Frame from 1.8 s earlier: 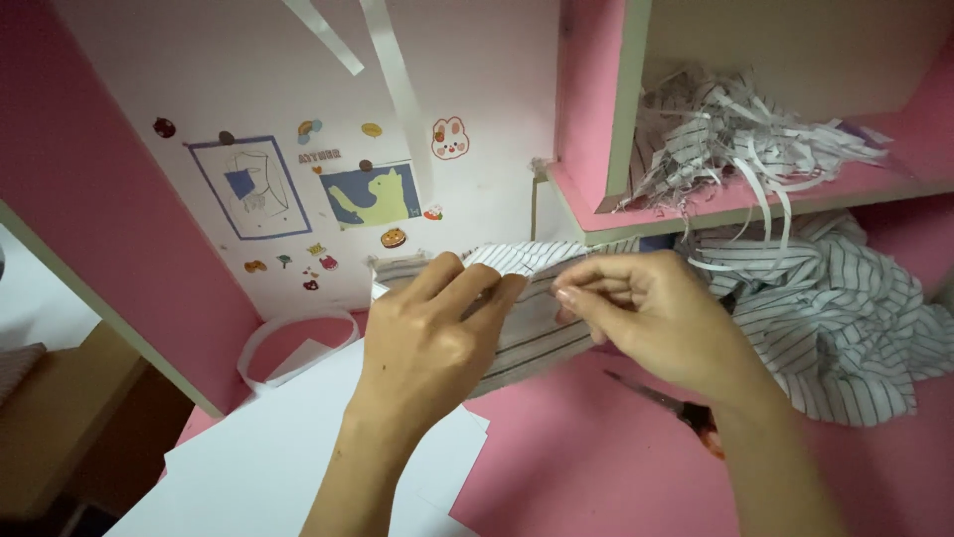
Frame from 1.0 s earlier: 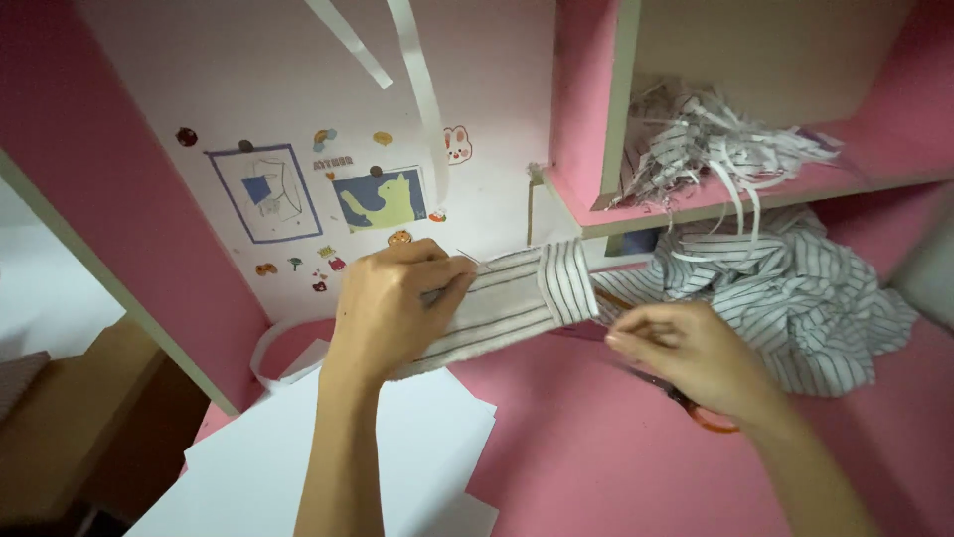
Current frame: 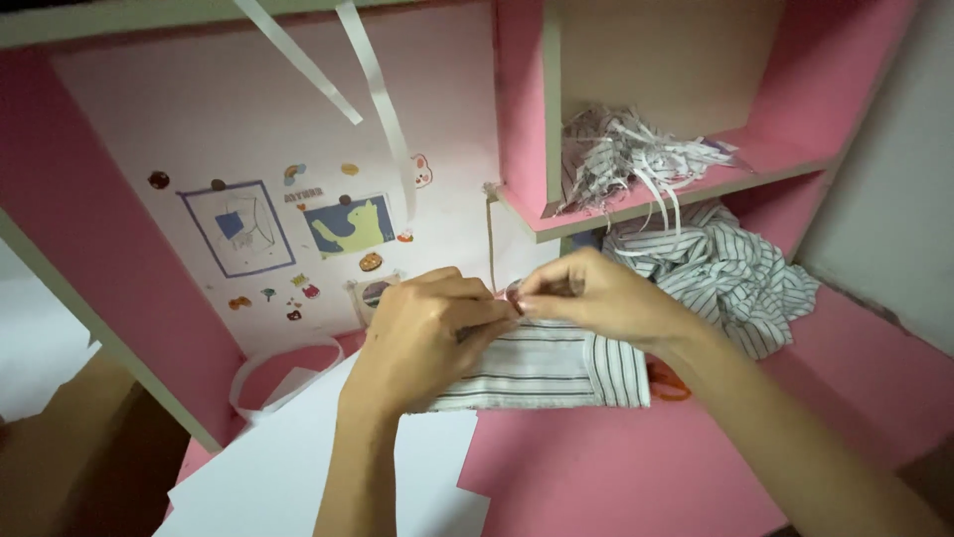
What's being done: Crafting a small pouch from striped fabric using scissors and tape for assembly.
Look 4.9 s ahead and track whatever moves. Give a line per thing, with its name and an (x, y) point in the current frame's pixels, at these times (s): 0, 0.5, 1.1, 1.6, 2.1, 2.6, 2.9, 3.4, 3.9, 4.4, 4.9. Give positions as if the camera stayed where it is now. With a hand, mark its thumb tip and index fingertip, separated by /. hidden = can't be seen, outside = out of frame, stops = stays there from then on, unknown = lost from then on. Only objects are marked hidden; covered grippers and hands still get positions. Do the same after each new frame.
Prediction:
striped fabric pouch: (525, 362) (505, 439) (496, 445) (487, 416) (451, 288) (442, 329) (433, 357) (461, 330) (460, 281) (473, 295) (481, 339)
sewing needle with thread: (508, 300) hidden hidden hidden hidden hidden hidden (523, 276) (559, 266) (556, 262) hidden
left hand: (506, 322)/(512, 321) (455, 368)/(468, 355) (442, 369)/(451, 358) (439, 350)/(451, 336) (471, 318)/(420, 211) (378, 289)/(398, 249) (385, 311)/(415, 273) (449, 302)/(436, 254) (434, 260)/(448, 270) (431, 253)/(456, 269) (435, 273)/(453, 280)
right hand: (520, 309)/(503, 308) (656, 212)/(658, 210) (628, 301)/(620, 291) (486, 375)/(479, 362) (482, 268)/(488, 265) (468, 285)/(468, 247) (454, 280)/(447, 254) (480, 276)/(482, 261) (508, 265)/(505, 241) (513, 257)/(513, 239) (490, 266)/(485, 243)

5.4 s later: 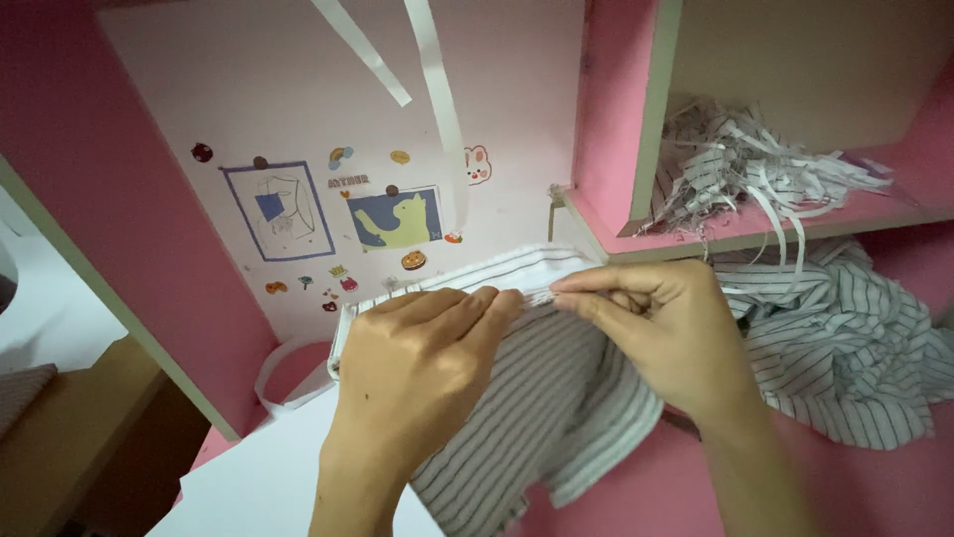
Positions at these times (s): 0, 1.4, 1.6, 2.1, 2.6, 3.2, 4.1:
striped fabric pouch: (522, 380) (516, 417) (516, 417) (521, 419) (528, 410) (538, 352) (538, 333)
left hand: (481, 297)/(505, 304) (478, 301)/(485, 332) (477, 304)/(479, 343) (481, 307)/(480, 343) (498, 302)/(482, 357) (513, 293)/(530, 286) (505, 288)/(522, 276)
right hand: (562, 304)/(555, 285) (525, 322)/(511, 324) (523, 320)/(520, 350) (525, 316)/(518, 353) (534, 310)/(530, 343) (563, 298)/(551, 307) (568, 316)/(531, 284)

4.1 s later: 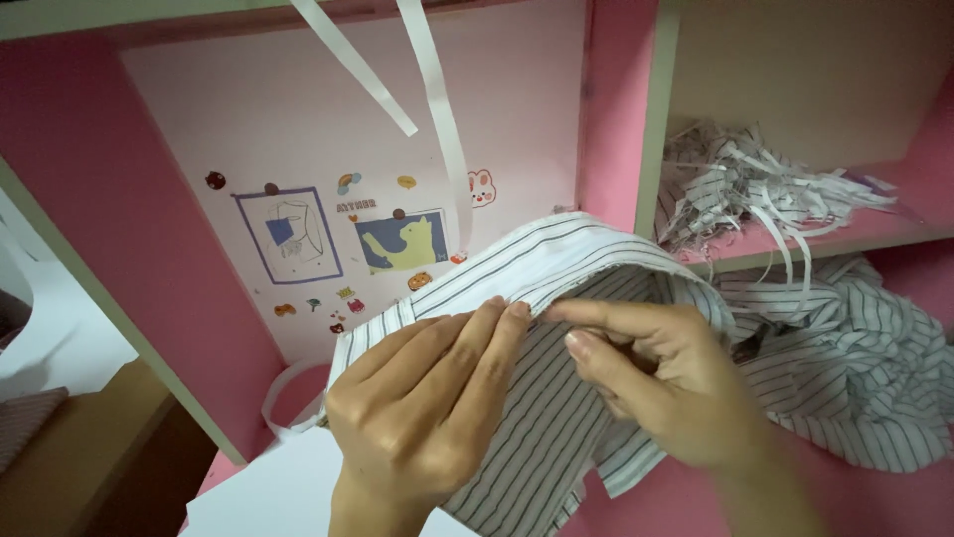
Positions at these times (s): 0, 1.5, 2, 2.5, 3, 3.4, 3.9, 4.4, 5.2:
striped fabric pouch: (540, 365) (558, 417) (564, 383) (521, 383) (532, 437) (594, 479) (591, 465) (594, 469) (594, 459)
left hand: (505, 321)/(523, 308) (514, 333)/(526, 354) (563, 350)/(558, 331) (448, 375)/(470, 306) (514, 369)/(539, 285) (508, 396)/(485, 387) (522, 394)/(510, 400) (528, 384)/(524, 379) (538, 391)/(519, 379)
right hand: (571, 344)/(534, 311) (551, 346)/(524, 336) (566, 326)/(555, 339) (568, 307)/(574, 335) (553, 349)/(556, 373) (529, 374)/(533, 403) (549, 381)/(545, 395) (555, 352)/(551, 359) (549, 361)/(549, 372)

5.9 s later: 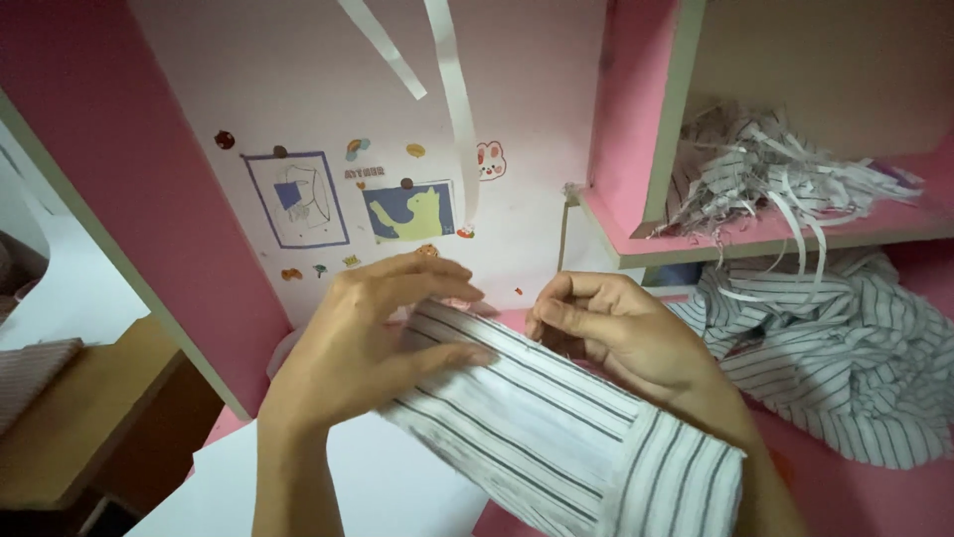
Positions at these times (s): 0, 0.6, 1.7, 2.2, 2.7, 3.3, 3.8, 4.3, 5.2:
striped fabric pouch: (552, 433) (558, 435) (570, 440) (562, 437) (563, 440) (539, 438) (553, 452) (527, 426) (524, 400)
left hand: (486, 365)/(482, 301) (512, 383)/(508, 356) (521, 361)/(520, 367) (517, 358)/(516, 367) (520, 361)/(515, 364) (500, 349)/(511, 330) (503, 361)/(500, 368) (481, 345)/(483, 356) (501, 323)/(501, 330)
right hand: (540, 309)/(539, 322) (540, 321)/(539, 335) (537, 317)/(542, 334) (530, 308)/(538, 333) (536, 323)/(536, 337) (512, 333)/(503, 343) (514, 354)/(516, 368) (566, 316)/(551, 319) (539, 335)/(530, 310)

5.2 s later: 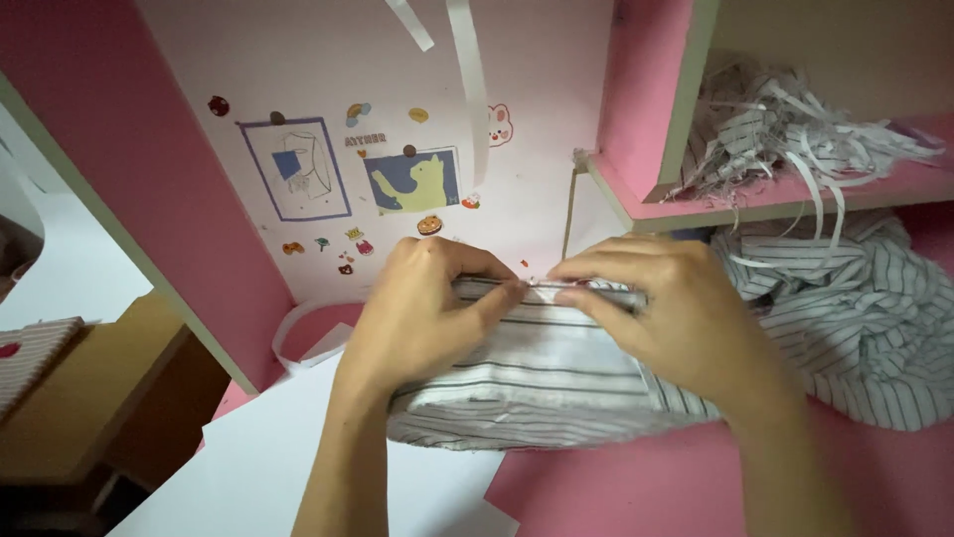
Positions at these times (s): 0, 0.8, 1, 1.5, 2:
striped fabric pouch: (544, 365) (514, 342) (498, 311) (471, 299) (480, 305)
left hand: (519, 287)/(518, 296) (517, 279)/(516, 285) (462, 261)/(470, 278) (423, 249)/(439, 241) (451, 254)/(452, 271)
right hand: (558, 300)/(549, 274) (551, 254)/(546, 263) (696, 196)/(684, 193) (850, 167)/(857, 188) (845, 163)/(857, 170)

